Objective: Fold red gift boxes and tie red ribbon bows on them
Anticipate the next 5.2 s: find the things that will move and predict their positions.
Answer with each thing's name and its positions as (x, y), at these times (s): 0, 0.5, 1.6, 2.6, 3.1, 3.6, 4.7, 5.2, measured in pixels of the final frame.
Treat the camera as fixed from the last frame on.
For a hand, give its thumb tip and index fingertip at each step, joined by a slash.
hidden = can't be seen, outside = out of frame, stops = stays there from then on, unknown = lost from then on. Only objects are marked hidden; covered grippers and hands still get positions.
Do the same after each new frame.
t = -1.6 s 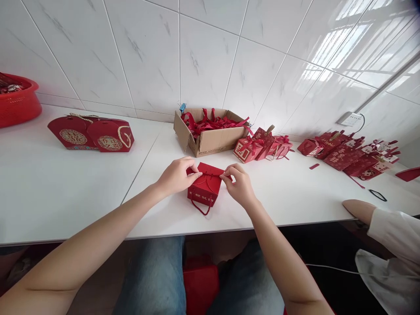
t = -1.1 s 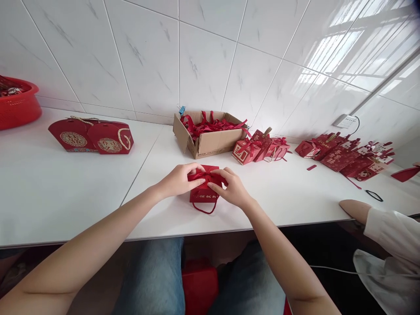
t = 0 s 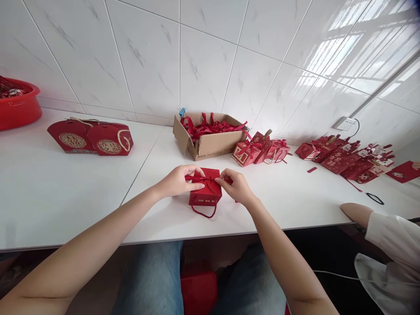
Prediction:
red satin ribbon: (208, 179) (210, 179) (213, 170) (212, 173) (208, 175) (208, 172) stops
left hand: (205, 185)/(203, 179) (206, 183)/(203, 179) (216, 165)/(213, 164) (206, 175)/(200, 176) (203, 175)/(199, 177) (212, 160)/(213, 155) (207, 173)/(201, 173) (205, 177)/(206, 168)
right hand: (216, 178)/(223, 183) (225, 172)/(230, 190) (216, 169)/(212, 167) (214, 171)/(211, 174) (211, 175)/(210, 180) (208, 174)/(210, 183) (207, 174)/(206, 173) (207, 173)/(205, 175)

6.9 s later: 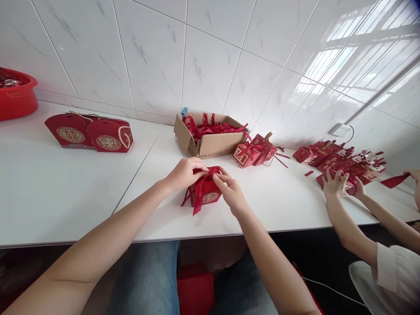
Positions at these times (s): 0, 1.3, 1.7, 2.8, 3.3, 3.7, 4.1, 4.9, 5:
left hand: (208, 171)/(209, 174) (207, 172)/(210, 172) (206, 171)/(209, 168) (198, 175)/(208, 172) (216, 175)/(213, 176) (214, 172)/(212, 175) (213, 171)/(212, 170) (205, 176)/(204, 176) (205, 177)/(205, 177)
right hand: (213, 176)/(207, 175) (219, 174)/(211, 172) (223, 174)/(209, 182) (223, 171)/(218, 167) (221, 171)/(219, 166) (216, 181)/(212, 180) (217, 184)/(211, 182) (196, 195)/(191, 192) (197, 192)/(192, 194)

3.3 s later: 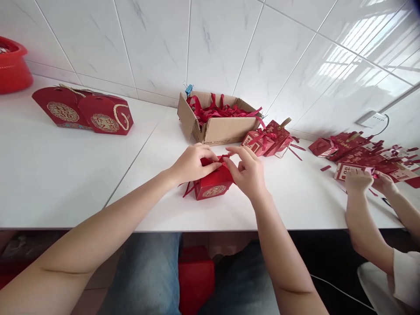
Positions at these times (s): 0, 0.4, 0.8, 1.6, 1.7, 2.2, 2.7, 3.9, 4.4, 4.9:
red satin ribbon: (220, 161) (219, 164) (218, 166) (210, 165) (211, 167) (213, 168) (216, 165) (217, 168) (215, 170) (214, 171)
left hand: (221, 164)/(219, 166) (220, 161)/(217, 164) (219, 160)/(217, 159) (209, 166)/(208, 166) (209, 166)/(209, 166) (208, 164)/(209, 164) (214, 161)/(212, 164) (210, 156)/(208, 161) (214, 158)/(210, 163) (210, 158)/(205, 165)
right hand: (228, 160)/(226, 154) (222, 172)/(217, 171) (222, 176)/(216, 172) (198, 187)/(192, 183) (199, 184)/(193, 185) (220, 201)/(214, 200) (225, 167)/(217, 164) (230, 174)/(219, 165) (230, 174)/(216, 171) (230, 178)/(214, 171)

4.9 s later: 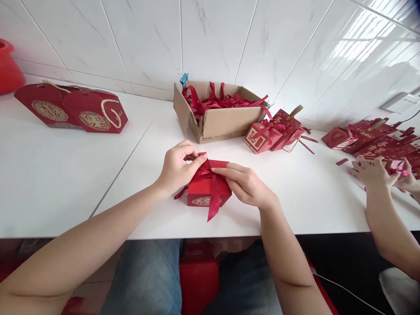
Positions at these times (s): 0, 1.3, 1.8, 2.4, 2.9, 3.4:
left hand: (207, 156)/(200, 165) (207, 149)/(205, 160) (200, 159)/(208, 160) (211, 158)/(213, 159) (211, 162)/(212, 162) (206, 162)/(208, 166)
right hand: (230, 179)/(211, 172) (237, 161)/(237, 166) (231, 171)/(224, 163) (233, 171)/(216, 173) stops

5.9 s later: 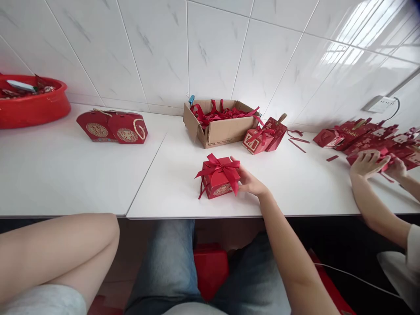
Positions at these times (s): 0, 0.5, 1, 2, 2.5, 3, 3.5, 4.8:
red gift box with red cord handle: (219, 179) (232, 156) (254, 142) stops
red satin ribbon: (219, 167) (235, 146) (260, 134) stops
red gift box with gold rope handle: (128, 129) (128, 129) (145, 134) (175, 143) (201, 161) (204, 162) (208, 165) (211, 167)
red satin ribbon: hidden hidden hidden (217, 118) (237, 140) (276, 182) (237, 168) (222, 159)
right hand: (231, 188)/(229, 156) (233, 165)/(245, 147) (245, 147)/(270, 143) (209, 123)/(212, 118) unknown

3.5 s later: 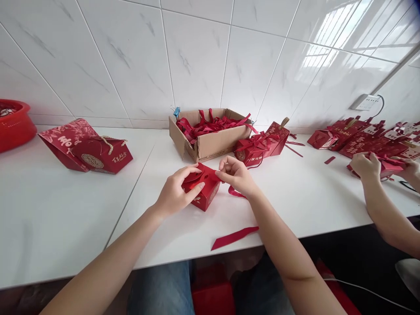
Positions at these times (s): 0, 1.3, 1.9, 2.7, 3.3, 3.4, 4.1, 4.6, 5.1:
red gift box with gold rope handle: (202, 187) (205, 191) (205, 194) (206, 198) (207, 199) (208, 200) (217, 195) (213, 199) (215, 200)
red satin ribbon: (236, 194) (218, 182) (219, 189) (216, 189) (204, 178) (204, 178) (221, 178) (222, 180) (207, 187)
left hand: (203, 184)/(202, 173) (204, 180)/(207, 178) (198, 178)/(200, 172) (196, 176)/(198, 171) (203, 173)/(201, 178) (203, 174)/(201, 178) (221, 107)/(217, 108) (243, 75)/(237, 77) (194, 209)/(194, 199)
right hand: (216, 172)/(223, 170) (209, 177)/(216, 174) (209, 180)/(207, 179) (208, 180)/(206, 185) (205, 180)/(202, 183) (205, 180)/(201, 182) (221, 186)/(217, 173) (214, 188)/(220, 188) (227, 166)/(225, 172)

